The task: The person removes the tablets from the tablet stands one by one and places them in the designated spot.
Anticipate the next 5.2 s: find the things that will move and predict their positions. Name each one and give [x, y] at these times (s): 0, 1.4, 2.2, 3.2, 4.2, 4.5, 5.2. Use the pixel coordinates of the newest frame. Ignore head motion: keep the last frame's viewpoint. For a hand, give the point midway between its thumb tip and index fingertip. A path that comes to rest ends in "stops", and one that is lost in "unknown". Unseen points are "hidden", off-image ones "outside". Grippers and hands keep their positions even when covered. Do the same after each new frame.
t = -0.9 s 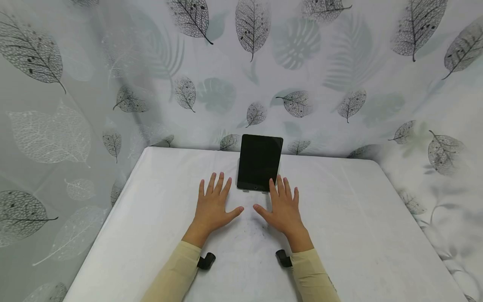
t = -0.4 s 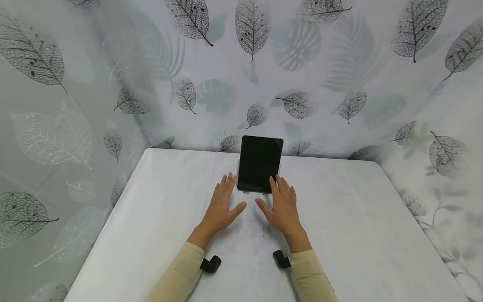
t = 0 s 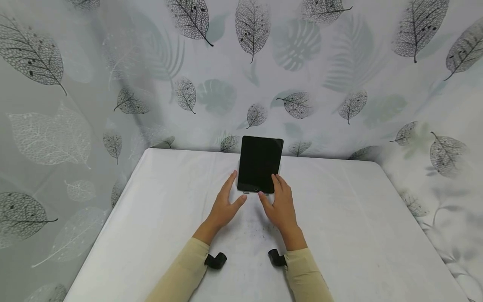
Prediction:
black tablet: [260, 164] [260, 164] [261, 165] [261, 167] [263, 163] [269, 161] [297, 165]
left hand: [243, 183] [243, 177] [243, 178] [245, 181] [245, 178] [253, 177] [282, 185]
right hand: [268, 184] [277, 180] [276, 184] [278, 187] [281, 182] [289, 179] [320, 182]

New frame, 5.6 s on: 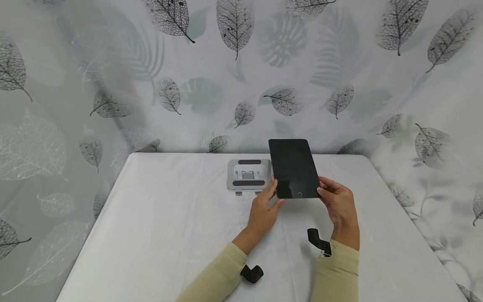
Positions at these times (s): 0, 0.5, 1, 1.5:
black tablet: [294, 169] [296, 178] [294, 185] [294, 185]
right hand: [317, 183] [318, 189] [317, 195] [317, 197]

